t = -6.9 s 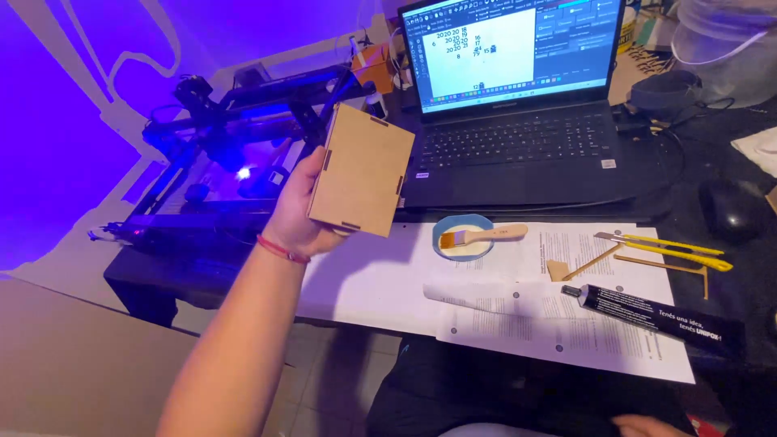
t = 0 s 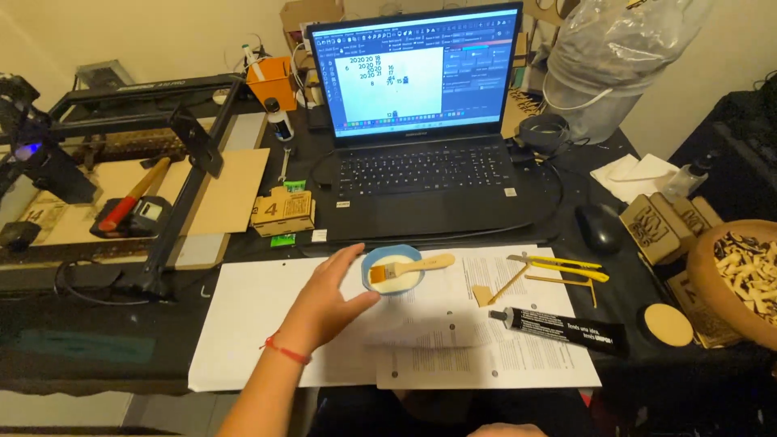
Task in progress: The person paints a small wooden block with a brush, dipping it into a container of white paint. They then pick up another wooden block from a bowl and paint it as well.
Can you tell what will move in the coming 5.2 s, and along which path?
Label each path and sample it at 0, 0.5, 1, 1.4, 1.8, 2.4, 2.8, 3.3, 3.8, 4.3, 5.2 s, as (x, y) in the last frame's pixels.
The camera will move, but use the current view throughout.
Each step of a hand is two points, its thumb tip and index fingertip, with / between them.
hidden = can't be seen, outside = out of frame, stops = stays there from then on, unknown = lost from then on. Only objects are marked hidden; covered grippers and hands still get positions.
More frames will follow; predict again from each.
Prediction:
engraved wooden holder marked 4 and KM 656: (283, 211) (283, 211) (283, 211) (283, 211) (283, 211) (283, 211) (283, 211) (283, 211) (283, 211) (290, 201) (356, 282)
wooden-handled paintbrush: (412, 266) (412, 266) (412, 266) (412, 266) (411, 265) (414, 257) (423, 262) (428, 267) stops
left hand: (379, 296)/(363, 245) (395, 298)/(380, 233) (391, 306)/(381, 241) (393, 308)/(380, 240) (389, 312)/(366, 240) (392, 322)/(375, 247) (394, 319)/(376, 244) (389, 313)/(373, 249) (292, 233)/(283, 183) (280, 227)/(277, 167) (325, 306)/(378, 252)

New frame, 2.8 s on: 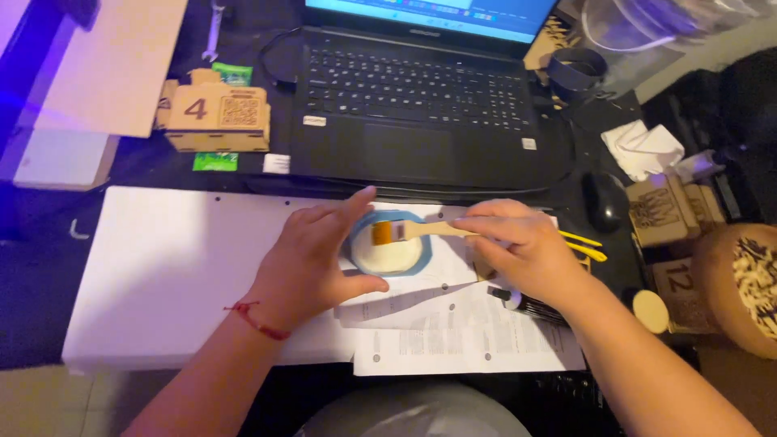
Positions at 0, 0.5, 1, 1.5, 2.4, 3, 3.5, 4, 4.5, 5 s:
engraved wooden holder marked 4 and KM 656: (216, 115) (216, 115) (216, 115) (234, 104) (391, 298) (482, 322) (511, 377) (498, 367) (512, 347) (537, 307)
wooden-handled paintbrush: (431, 228) (445, 241) stops
left hand: (381, 295)/(371, 196) (368, 280)/(355, 195) (235, 158)/(219, 68) (217, 148)/(216, 36) (375, 390)/(432, 250) outside/(419, 235) outside/(470, 316) outside/(545, 432) outside/(554, 426) (467, 387)/(478, 413)
right hand: (476, 239)/(456, 224) (494, 270)/(487, 219) (547, 305)/(546, 266) (538, 310)/(534, 280) (548, 412)/(539, 376) (544, 407)/(538, 339) outside (600, 429)/outside (593, 433)/(589, 362) outside/(488, 395)

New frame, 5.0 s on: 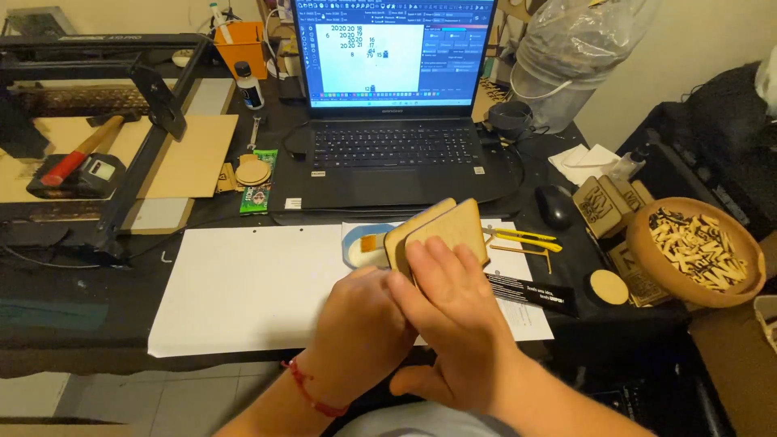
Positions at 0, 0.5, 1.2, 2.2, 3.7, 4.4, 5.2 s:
engraved wooden holder marked 4 and KM 656: (439, 240) (449, 292) (465, 305) (439, 326) (312, 239) (317, 243) (320, 246)
wooden-handled paintbrush: (375, 242) (375, 242) (375, 242) (375, 242) (387, 223) (373, 210) (398, 200)
left hand: (402, 301)/(408, 314) (393, 337)/(391, 336) (456, 373)/(441, 248) (385, 419)/(389, 253) (326, 256)/(283, 227) (333, 265)/(287, 230) (339, 273)/(292, 228)
right hand: (396, 388)/(397, 281) (467, 333)/(490, 212) (481, 360)/(493, 255) (461, 385)/(461, 272) (412, 225)/(412, 217) (406, 216)/(408, 212) (442, 194)/(431, 198)

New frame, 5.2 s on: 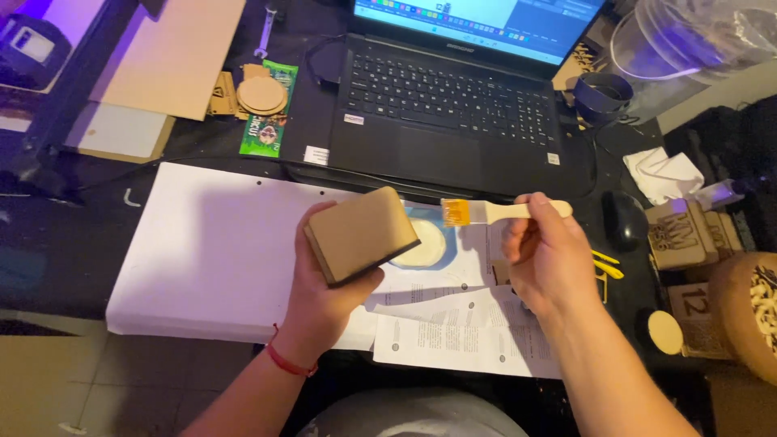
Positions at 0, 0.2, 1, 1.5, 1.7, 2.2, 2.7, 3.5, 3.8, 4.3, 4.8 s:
engraved wooden holder marked 4 and KM 656: (361, 234) (370, 239) (373, 249) (371, 246) (377, 250) (369, 248) (378, 251) (379, 252) (374, 249) (379, 254) (381, 257)
wooden-handled paintbrush: (504, 211) (493, 215) (463, 218) (422, 300) (433, 273) (453, 258) (426, 266) (453, 235) (414, 297) (465, 276) (485, 244)
left hand: (383, 278)/(324, 200) (394, 281)/(341, 206) (395, 292)/(348, 223) (401, 288)/(345, 220) (401, 291)/(352, 227) (396, 290)/(346, 225) (404, 295)/(354, 225) (402, 296)/(355, 228) (403, 293)/(351, 225) (402, 299)/(356, 225) (372, 268)/(356, 228)
right hand: (536, 197)/(521, 199) (526, 201)/(509, 199) (482, 200)/(469, 214) (440, 312)/(428, 309) (450, 285)/(441, 273) (476, 255)/(462, 262) (448, 263)/(438, 285) (471, 225)/(463, 232) (428, 305)/(422, 289) (489, 266)/(472, 267) (518, 230)/(506, 232)

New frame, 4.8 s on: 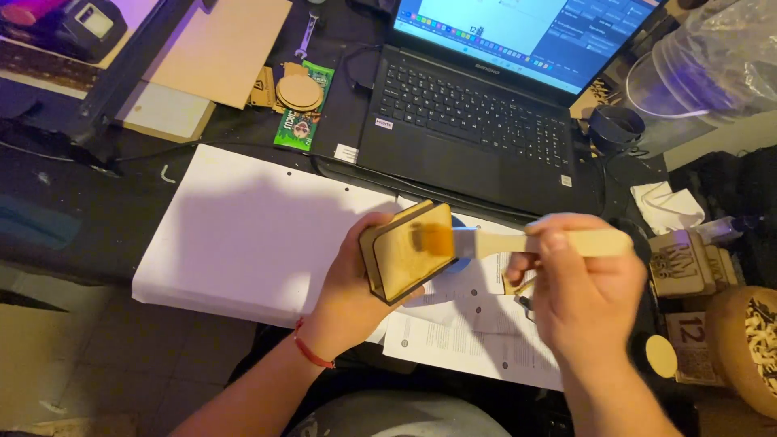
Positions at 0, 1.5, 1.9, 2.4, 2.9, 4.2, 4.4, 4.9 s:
engraved wooden holder marked 4 and KM 656: (408, 250) (382, 222) (386, 223) (394, 233) (398, 236) (405, 244) stops
wooden-handled paintbrush: (516, 243) (483, 243) (491, 230) (526, 213) (497, 235) (492, 241) (419, 300) (441, 300)
left hand: (399, 260)/(387, 221) (420, 254)/(345, 192) (410, 262)/(347, 195) (418, 268)/(360, 200) (422, 271)/(366, 204) (425, 281)/(379, 205) (422, 284)/(383, 220) (423, 282)/(377, 216)
right hand: (547, 233)/(534, 234) (481, 246)/(470, 234) (501, 221)/(484, 228) (556, 203)/(535, 204) (513, 239)/(482, 267) (508, 238)/(491, 233) (423, 320)/(404, 294) (458, 320)/(430, 293)

